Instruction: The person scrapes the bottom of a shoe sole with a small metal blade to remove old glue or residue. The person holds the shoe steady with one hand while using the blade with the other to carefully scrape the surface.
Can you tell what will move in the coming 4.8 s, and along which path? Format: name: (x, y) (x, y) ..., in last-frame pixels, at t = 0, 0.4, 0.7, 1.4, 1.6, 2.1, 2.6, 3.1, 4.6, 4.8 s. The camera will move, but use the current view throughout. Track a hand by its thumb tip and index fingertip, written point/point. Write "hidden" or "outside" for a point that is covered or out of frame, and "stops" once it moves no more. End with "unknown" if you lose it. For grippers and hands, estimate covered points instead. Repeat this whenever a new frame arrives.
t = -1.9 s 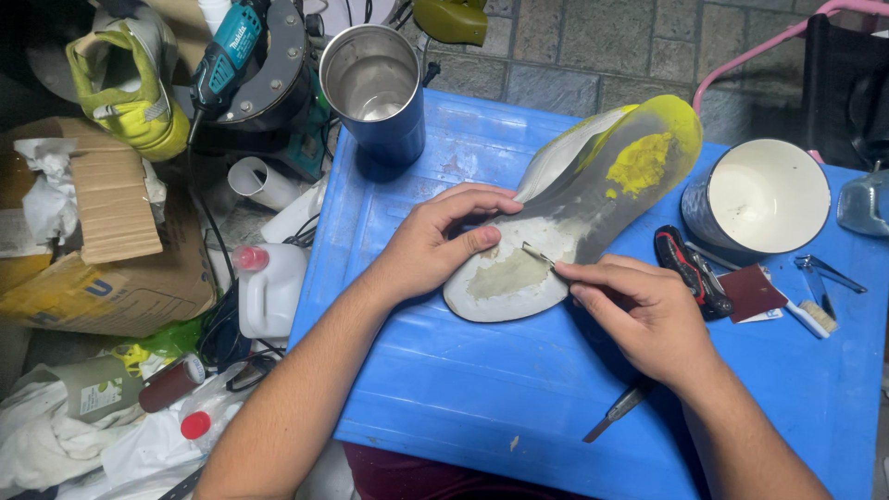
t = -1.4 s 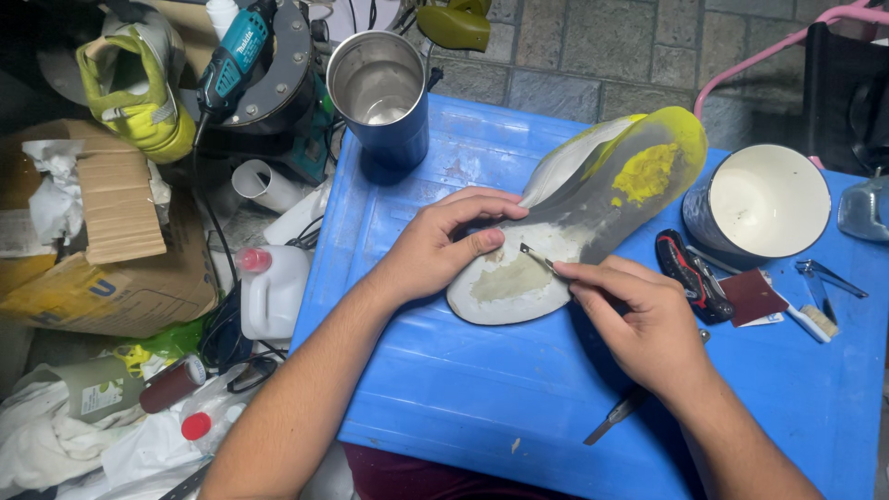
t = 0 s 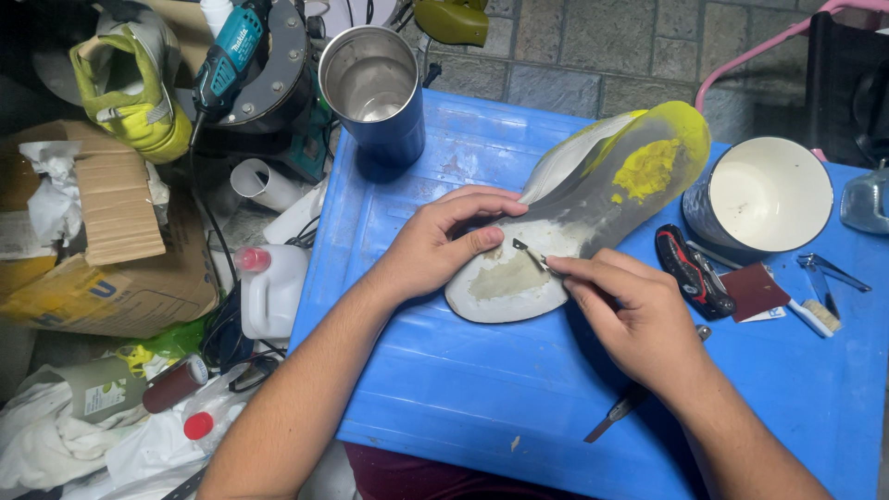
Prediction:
small metal scraping blade: (538, 256) (547, 263) (540, 258) (549, 263) (541, 260) (550, 267) (543, 264) (540, 266) (563, 275) (615, 282)
left hand: (501, 237)/(519, 210) (500, 237)/(519, 213) (501, 236)/(521, 210) (503, 235)/(522, 212) (504, 237)/(523, 213) (503, 237)/(522, 214) (501, 236)/(522, 214) (502, 235)/(523, 210) (508, 256)/(543, 232) (522, 272)/(555, 245)
right hand: (570, 289)/(554, 262) (585, 293)/(565, 266) (576, 290)/(558, 263) (585, 293)/(565, 268) (574, 292)/(558, 266) (583, 296)/(563, 270) (577, 300)/(561, 272) (567, 298)/(556, 269) (604, 307)/(585, 278) (644, 306)/(638, 262)

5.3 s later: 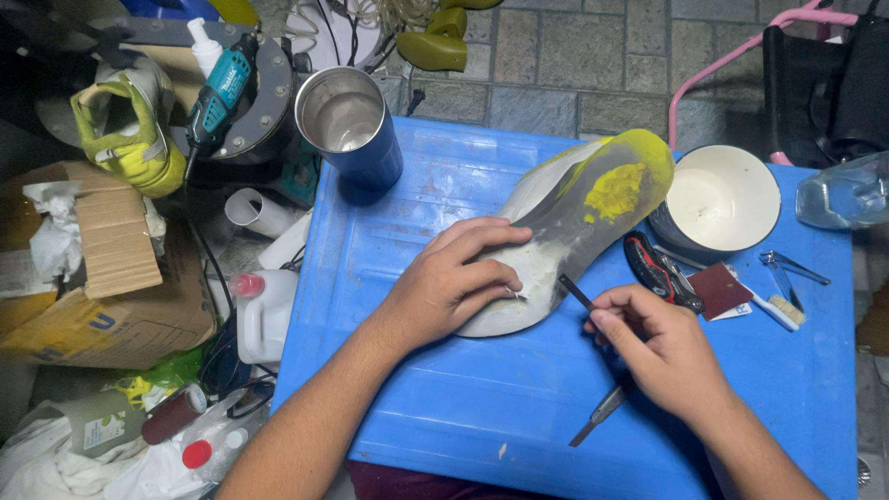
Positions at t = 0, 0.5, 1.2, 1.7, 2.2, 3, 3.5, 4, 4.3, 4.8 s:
small metal scraping blade: (581, 296) (543, 294) (541, 291) (535, 293) (539, 295) (530, 285) (531, 287) stops
left hand: (511, 296)/(513, 282) (498, 295)/(502, 283) (515, 261)/(521, 244) (493, 240)/(518, 224) stops
right hand: (597, 317)/(590, 311) (569, 320)/(565, 305) (564, 314)/(550, 293) (557, 327)/(543, 304) (565, 326)/(550, 306) (561, 318)/(543, 293) (558, 318)/(543, 295) (560, 322)/(544, 300) stops

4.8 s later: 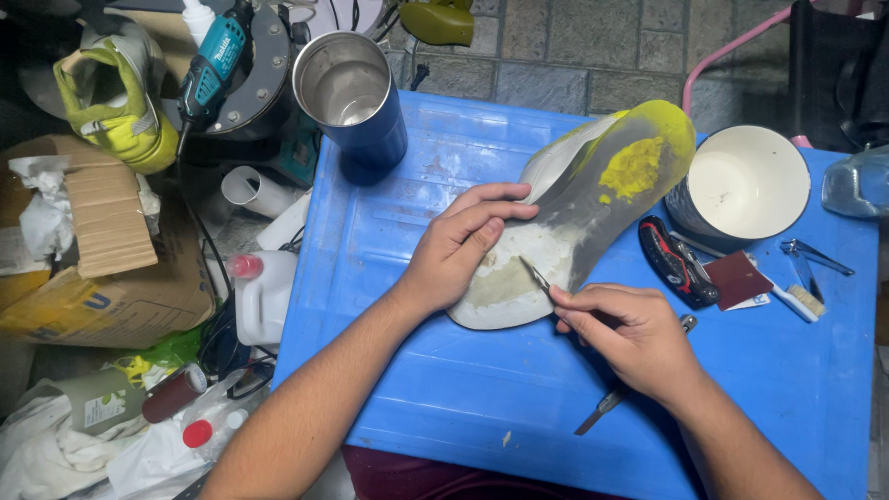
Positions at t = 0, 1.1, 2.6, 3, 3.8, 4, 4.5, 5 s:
small metal scraping blade: (543, 282) (553, 288) (598, 259) (594, 250) (545, 276) (546, 279) (540, 274) (538, 273)
left hand: (501, 223)/(530, 212) (505, 233)/(534, 213) (517, 287)/(519, 277) (504, 288)/(541, 272) (506, 271)/(538, 227) (500, 272)/(534, 227) (505, 299)/(526, 220) (505, 298)/(525, 220)
right hand: (569, 317)/(553, 294) (586, 321)/(570, 300) (629, 290)/(618, 264) (617, 285)/(609, 260) (574, 309)/(559, 280) (578, 309)/(564, 283) (574, 306)/(555, 280) (570, 310)/(552, 282)

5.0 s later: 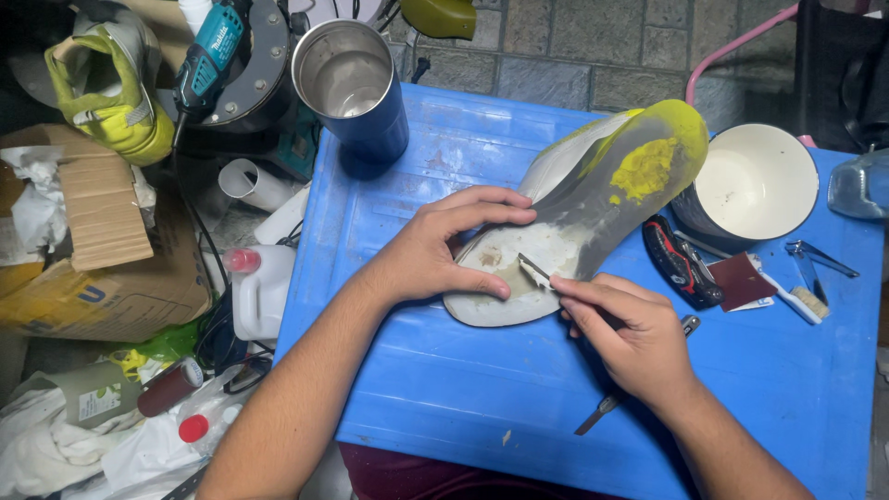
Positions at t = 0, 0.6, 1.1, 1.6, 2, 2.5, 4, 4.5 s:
gray, white and yellow shoe: (578, 211) (577, 211) (589, 193) (595, 201) (586, 198) (583, 198) (581, 194) (588, 200)
small metal scraping blade: (540, 271) (545, 275) (562, 267) (555, 273) (549, 263) (548, 266) (551, 275) (567, 277)
left hand: (507, 296)/(529, 216) (508, 295)/(529, 217) (526, 266)/(533, 207) (546, 265)/(536, 204) (539, 257)/(529, 204) (538, 257)/(529, 203) (534, 253)/(525, 202) (543, 271)/(544, 245)
right hand: (572, 308)/(554, 280) (577, 312)/(558, 284) (588, 304)/(575, 277) (577, 308)/(566, 286) (566, 306)/(554, 284) (564, 307)/(550, 289) (567, 315)/(555, 299) (590, 306)/(578, 285)

